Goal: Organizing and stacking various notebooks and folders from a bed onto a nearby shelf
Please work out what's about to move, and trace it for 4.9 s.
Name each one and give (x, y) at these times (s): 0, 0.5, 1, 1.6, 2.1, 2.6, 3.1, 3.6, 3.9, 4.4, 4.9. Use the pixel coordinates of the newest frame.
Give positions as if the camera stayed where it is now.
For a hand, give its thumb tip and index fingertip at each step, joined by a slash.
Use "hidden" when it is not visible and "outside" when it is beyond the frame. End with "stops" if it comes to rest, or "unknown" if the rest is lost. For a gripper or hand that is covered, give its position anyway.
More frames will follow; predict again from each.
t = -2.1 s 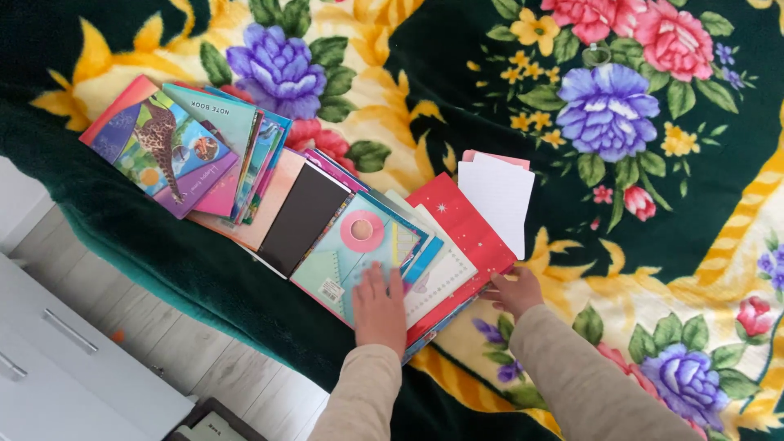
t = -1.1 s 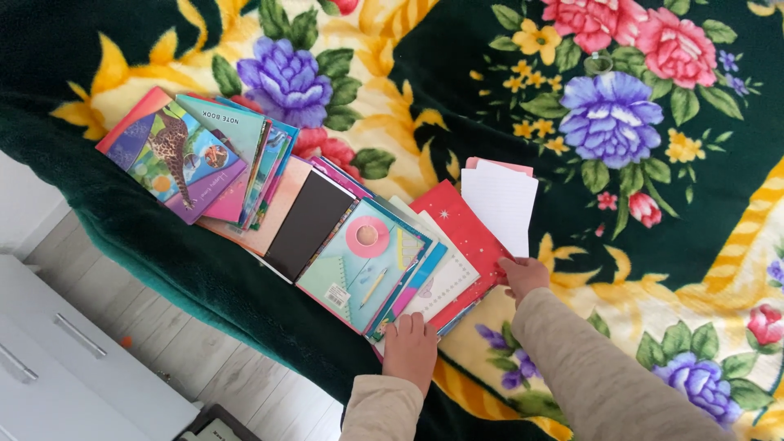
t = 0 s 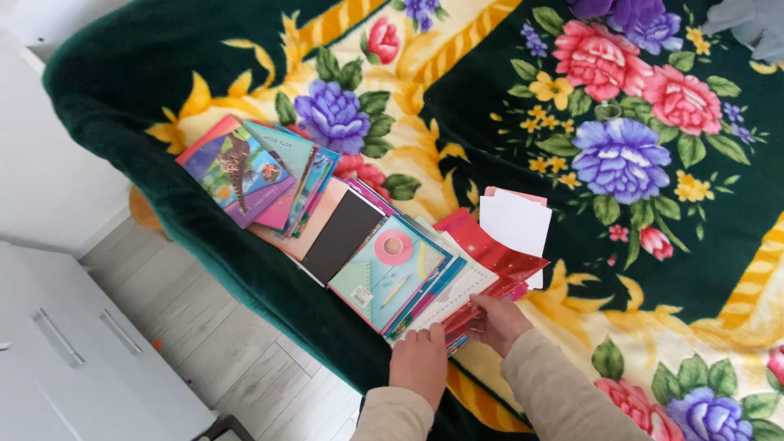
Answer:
red princess book cover: (490, 263) (513, 303) (394, 328) outside outside hidden hidden hidden hidden hidden hidden
left hand: (445, 353)/(436, 334) (428, 357)/(422, 370) (323, 413)/(317, 386) outside outside unknown
right hand: (470, 297)/(466, 297) (504, 308)/(505, 311) (446, 339)/(431, 309) (310, 399)/(309, 392) outside unknown

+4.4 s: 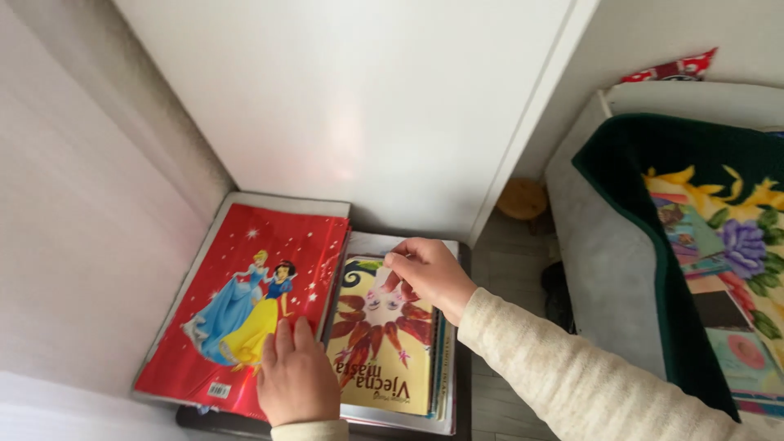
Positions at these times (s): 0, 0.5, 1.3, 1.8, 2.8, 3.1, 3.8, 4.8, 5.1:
red princess book cover: (249, 300) (262, 288) stops
left hand: (321, 350)/(299, 319) (461, 312)/(450, 288) (727, 412)/(733, 380) outside outside outside outside outside (758, 398)/outside
right hand: (386, 259)/(384, 272) (560, 274)/(557, 285) outside outside outside outside outside outside outside

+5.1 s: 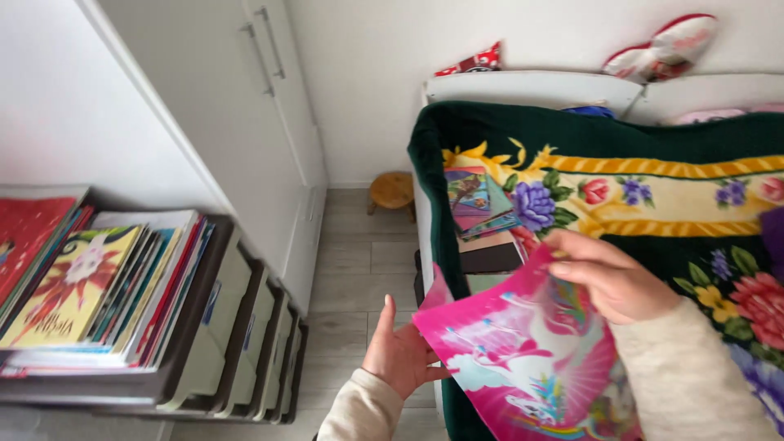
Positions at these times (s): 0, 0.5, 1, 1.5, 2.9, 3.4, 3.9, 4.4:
pink unicorn book cover: (537, 361) (465, 339) (401, 325) (270, 279) outside outside outside outside
left hand: (388, 298)/(451, 307) (380, 315)/(440, 316) (361, 310)/(369, 284) (133, 304)/(133, 276) outside outside (12, 313)/(0, 308) (36, 323)/(18, 309)
right hand: (552, 267)/(536, 261) (459, 251)/(452, 247) (426, 231)/(420, 215) (355, 235)/(342, 235) (25, 185)/(20, 186) (46, 202)/(45, 195) (35, 253)/(43, 231) (27, 232)/(47, 222)

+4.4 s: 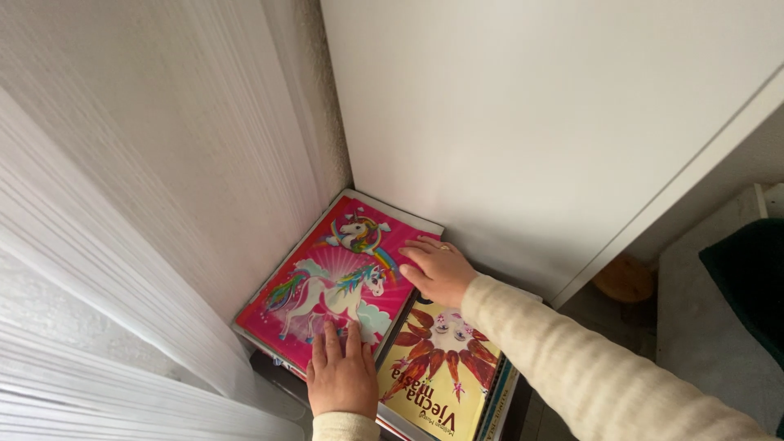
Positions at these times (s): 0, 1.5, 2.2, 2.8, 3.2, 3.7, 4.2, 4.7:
left hand: (367, 347)/(352, 321) outside outside outside outside outside outside outside
right hand: (402, 266)/(401, 251) outside outside outside outside outside outside outside

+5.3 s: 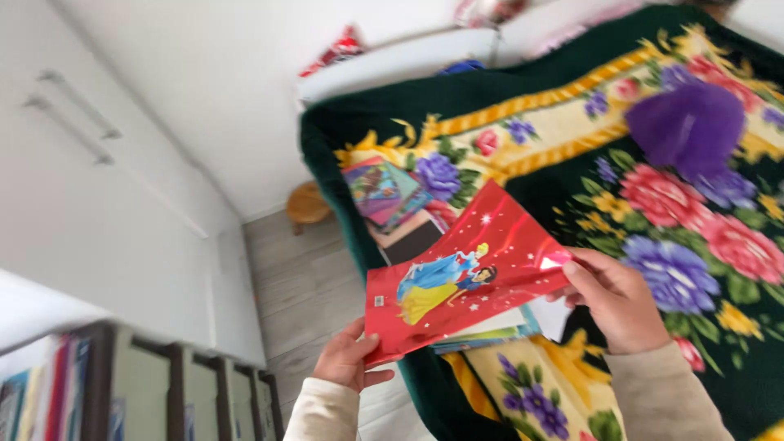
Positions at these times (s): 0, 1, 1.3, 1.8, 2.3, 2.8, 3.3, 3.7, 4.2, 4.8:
red princess book cover: (456, 279) outside outside outside outside outside outside outside outside outside
left hand: (378, 337)/(379, 315) outside outside outside outside outside outside outside outside (12, 439)/outside
right hand: (568, 265)/(556, 254) (177, 341)/(171, 321) outside outside outside outside outside outside outside (50, 381)/(59, 359)

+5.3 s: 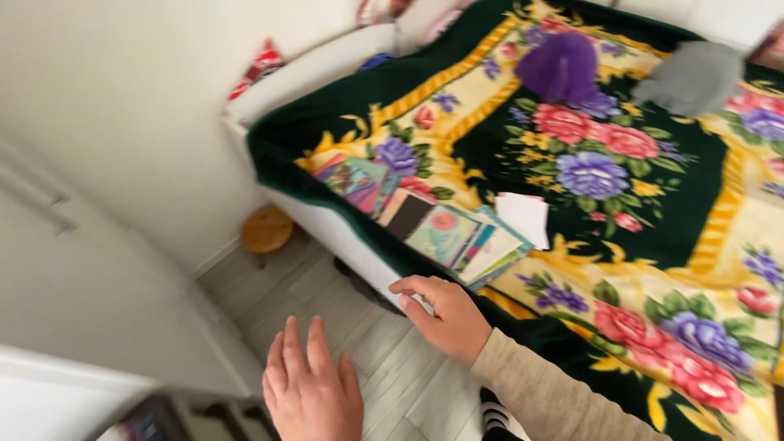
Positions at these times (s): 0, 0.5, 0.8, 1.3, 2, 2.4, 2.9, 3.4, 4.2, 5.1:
blue floral hardcover notebook: hidden hidden hidden hidden (478, 301) (490, 279) (500, 260) (520, 259) (505, 221) (343, 311)
left hand: (343, 351)/(315, 321) (443, 312)/(431, 290) (480, 314)/(468, 289) (489, 336)/(475, 314) (492, 318)/(477, 316) (496, 326)/(485, 314) (486, 306)/(469, 302) (462, 301)/(461, 316) (441, 263)/(437, 263) outside/(276, 411)
right hand: (405, 299)/(389, 291) (505, 254)/(493, 256) (538, 260)/(529, 259) (532, 261)/(530, 262) (526, 255)/(523, 264) (532, 249)/(528, 254) (540, 246)/(531, 242) (577, 236)/(565, 231) (591, 196)/(572, 192) (442, 223)/(410, 216)

